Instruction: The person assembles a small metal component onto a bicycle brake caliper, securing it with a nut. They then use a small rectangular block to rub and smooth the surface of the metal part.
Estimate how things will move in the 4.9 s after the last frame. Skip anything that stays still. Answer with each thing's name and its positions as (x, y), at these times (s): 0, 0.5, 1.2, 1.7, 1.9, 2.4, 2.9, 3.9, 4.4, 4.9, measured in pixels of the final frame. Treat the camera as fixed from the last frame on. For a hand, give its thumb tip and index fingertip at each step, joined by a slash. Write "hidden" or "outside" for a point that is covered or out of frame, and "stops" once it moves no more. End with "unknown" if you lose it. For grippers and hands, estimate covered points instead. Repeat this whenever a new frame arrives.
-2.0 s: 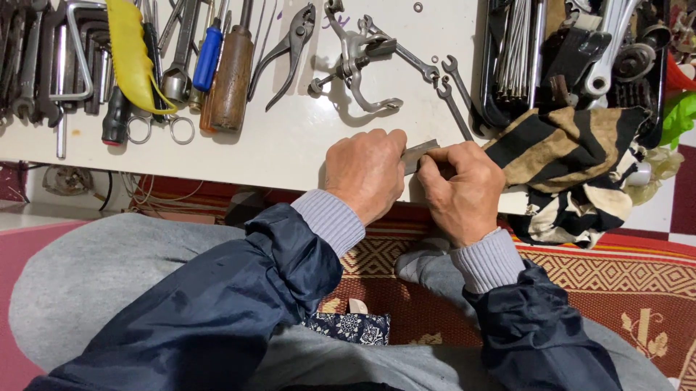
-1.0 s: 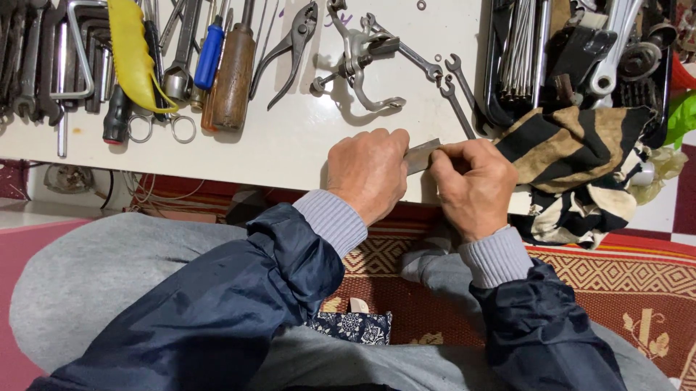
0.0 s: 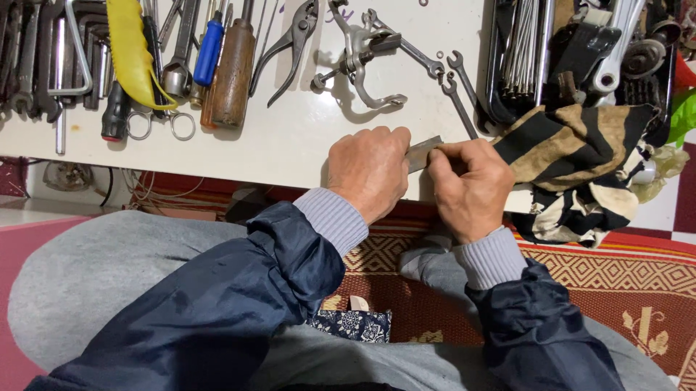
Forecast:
small dark rectangular block: (455, 164) (443, 171) (449, 168) (448, 171) (449, 170) (441, 174) (457, 165) (450, 169) (452, 166) (441, 170)
right hand: (438, 151)/(440, 149) (424, 160)/(425, 158) (432, 158)/(434, 156) (430, 158)/(430, 157) (433, 156)/(433, 155) (420, 162)/(422, 160) (438, 151)/(439, 151) (431, 158)/(434, 158) (436, 155)/(438, 154) (420, 162)/(422, 161)

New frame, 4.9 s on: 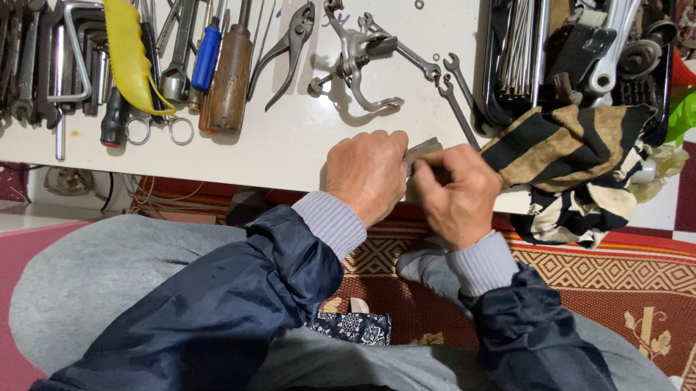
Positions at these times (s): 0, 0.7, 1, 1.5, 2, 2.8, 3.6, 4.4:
right hand: (419, 163)/(421, 163) (416, 158)/(418, 158) (418, 157)/(420, 157) (429, 152)/(432, 153) (417, 157)/(420, 158) (422, 155)/(427, 153) (417, 156)/(419, 156) (427, 151)/(430, 150)

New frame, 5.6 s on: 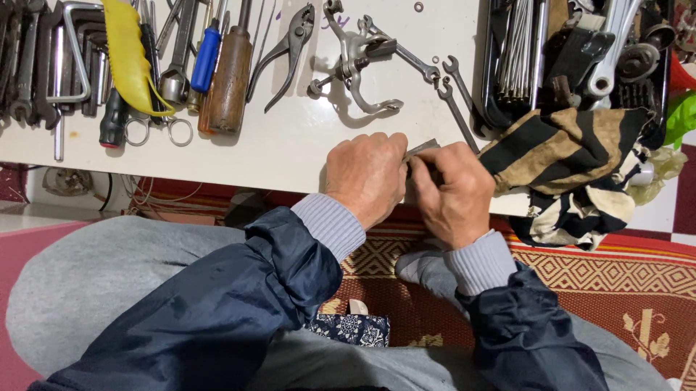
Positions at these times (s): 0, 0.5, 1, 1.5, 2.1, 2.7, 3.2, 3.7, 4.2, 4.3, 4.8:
small dark rectangular block: (433, 171) (444, 165) (437, 168) (448, 161) (454, 159) (455, 163) (443, 171) stops
right hand: (414, 159)/(416, 159) (425, 150)/(427, 151) (420, 155)/(420, 155) (430, 146)/(433, 146) (437, 144)/(440, 145) (440, 148)/(441, 149) (423, 159)/(425, 159) (426, 156)/(430, 153) (423, 162)/(425, 158) (423, 161)/(425, 157) (428, 159)/(428, 155)

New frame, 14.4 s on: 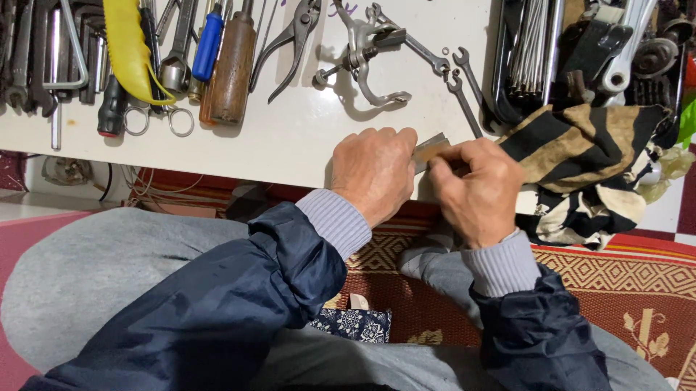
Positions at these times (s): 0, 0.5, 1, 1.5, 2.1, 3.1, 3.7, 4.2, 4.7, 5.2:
right hand: (436, 159)/(439, 157) (431, 162)/(433, 160) (447, 150)/(450, 147) (436, 158)/(438, 156) (436, 160)/(439, 157) (449, 152)/(452, 150) (435, 156)/(438, 155) (436, 156)/(441, 155) (436, 157)/(440, 155) (432, 160)/(436, 156)

